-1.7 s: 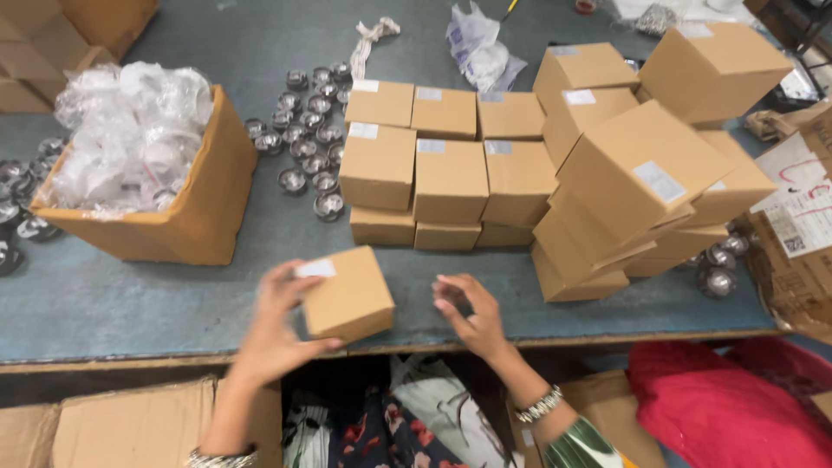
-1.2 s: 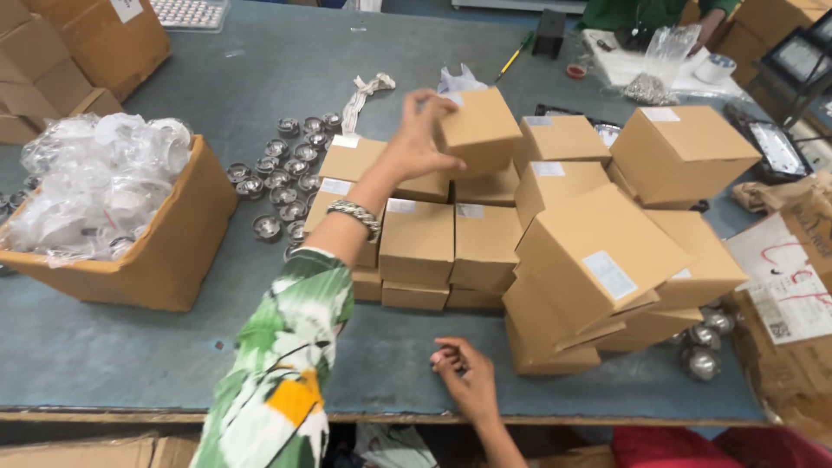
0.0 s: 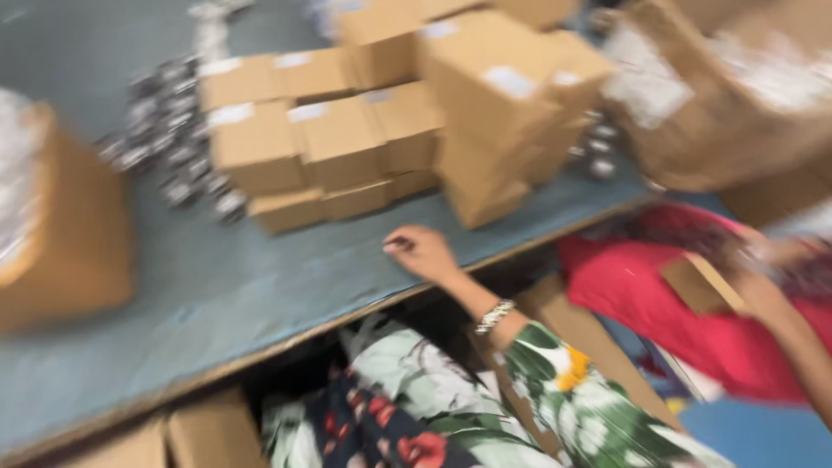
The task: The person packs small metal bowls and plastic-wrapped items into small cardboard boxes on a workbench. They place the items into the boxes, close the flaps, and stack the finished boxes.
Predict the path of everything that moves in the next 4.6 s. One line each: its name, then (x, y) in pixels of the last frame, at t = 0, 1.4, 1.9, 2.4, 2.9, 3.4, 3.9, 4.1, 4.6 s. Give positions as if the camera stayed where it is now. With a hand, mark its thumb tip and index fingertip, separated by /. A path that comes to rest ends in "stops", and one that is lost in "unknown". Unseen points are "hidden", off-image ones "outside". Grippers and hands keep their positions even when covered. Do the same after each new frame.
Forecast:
small brown cardboard box with flap lid: hidden outside outside outside outside (139, 432) (307, 273) (307, 273) (289, 268)
left hand: (177, 377)/(130, 368) outside outside outside outside (201, 463)/(83, 417) (256, 299)/(227, 268) (286, 321)/(266, 295) (295, 317)/(287, 298)
right hand: (389, 247)/(391, 241) (364, 239)/(366, 232) (357, 243)/(359, 233) (364, 242)/(359, 233) (385, 233)/(384, 230) (384, 244)/(385, 238) (384, 253)/(382, 246) (385, 252)/(383, 246) (306, 314)/(319, 235)

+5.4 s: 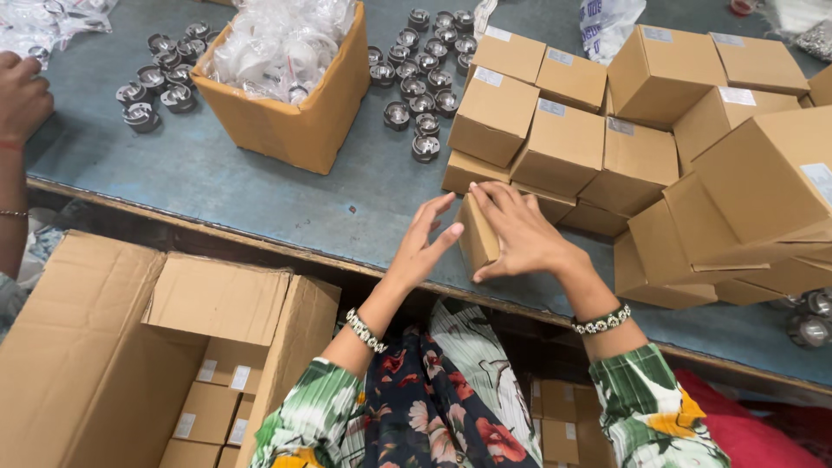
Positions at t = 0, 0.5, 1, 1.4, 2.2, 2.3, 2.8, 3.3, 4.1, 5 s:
small brown cardboard box with flap lid: (491, 234) (491, 229) (488, 230) (486, 235) (474, 259) (475, 256) (474, 242) (468, 246) (465, 251) (464, 243)
white round item in plastic wrap: hidden hidden hidden (474, 236) (475, 252) (476, 250) (471, 234) stops
left hand: (460, 225)/(454, 192) (462, 212)/(465, 194) (464, 201)/(446, 216) (423, 248)/(417, 243) (397, 239)/(382, 215) (400, 232)/(386, 206) (473, 271)/(476, 251) (438, 302)/(446, 280) (443, 272)/(433, 248) (441, 259)/(429, 224)
right hand: (476, 281)/(474, 184) (475, 286)/(474, 185) (473, 288)/(471, 185) (478, 274)/(475, 187) (479, 291)/(525, 219) (479, 293)/(526, 226) (449, 290)/(524, 235) (454, 288)/(526, 238) (499, 233)/(503, 224) (513, 245)/(518, 217)

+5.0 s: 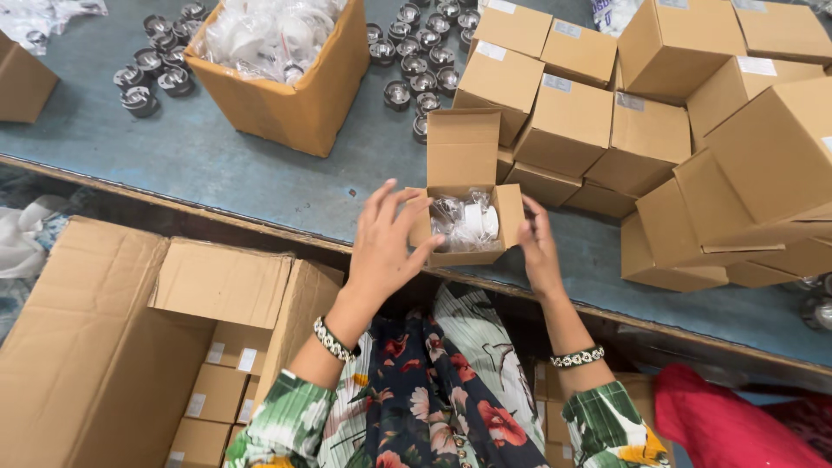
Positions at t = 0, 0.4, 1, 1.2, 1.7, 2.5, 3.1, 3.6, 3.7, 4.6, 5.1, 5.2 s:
white round item in plastic wrap: (474, 220) (486, 220) (451, 172) (435, 157) (471, 225) (489, 247) (423, 206) (286, 32) hidden hidden hidden hidden
clear zip bag with small parts: hidden hidden hidden hidden hidden hidden hidden hidden hidden (397, 106) (464, 181) (452, 181)
left hand: (439, 241)/(427, 206) (473, 236)/(495, 195) (448, 189)/(436, 146) (421, 172)/(429, 143) (470, 250)/(467, 187) (475, 283)/(469, 231) (410, 226)/(400, 201) (293, 38)/(270, 5) (292, 36)/(279, 10) (392, 132)/(390, 104) (448, 187)/(445, 170) (445, 185)/(440, 169)
right hand: (515, 226)/(521, 197) (473, 271)/(496, 213) (465, 263)/(493, 216) (467, 263)/(500, 209) (495, 239)/(496, 214) (491, 256)/(499, 230) (470, 254)/(481, 203) (543, 230)/(558, 212) (536, 231)/(553, 212) (523, 233)/(535, 215) (520, 237)/(524, 230) (522, 238)/(525, 232)

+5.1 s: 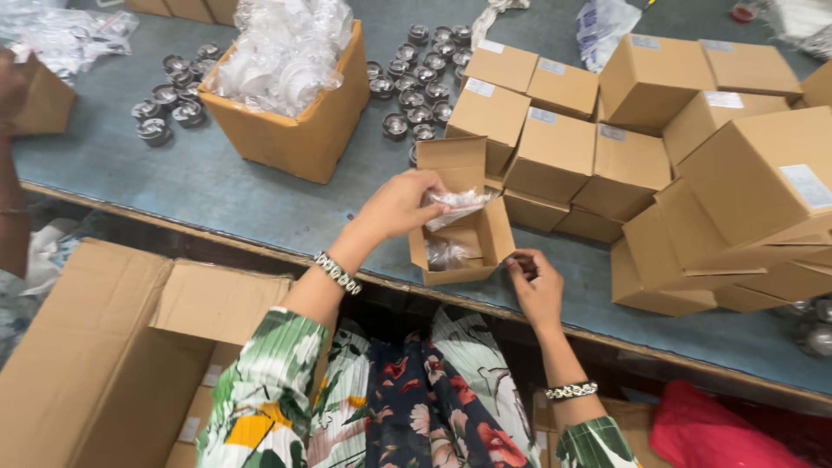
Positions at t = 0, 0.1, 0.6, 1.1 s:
clear zip bag with small parts: (455, 207) (444, 206) (447, 269) (441, 280)
left hand: (440, 212)/(437, 196) (436, 209)/(432, 195) (433, 275)/(429, 262) (418, 289)/(418, 288)
right hand: (510, 261)/(514, 254) (512, 261)/(515, 256) (476, 298)/(485, 268) (466, 289)/(464, 278)

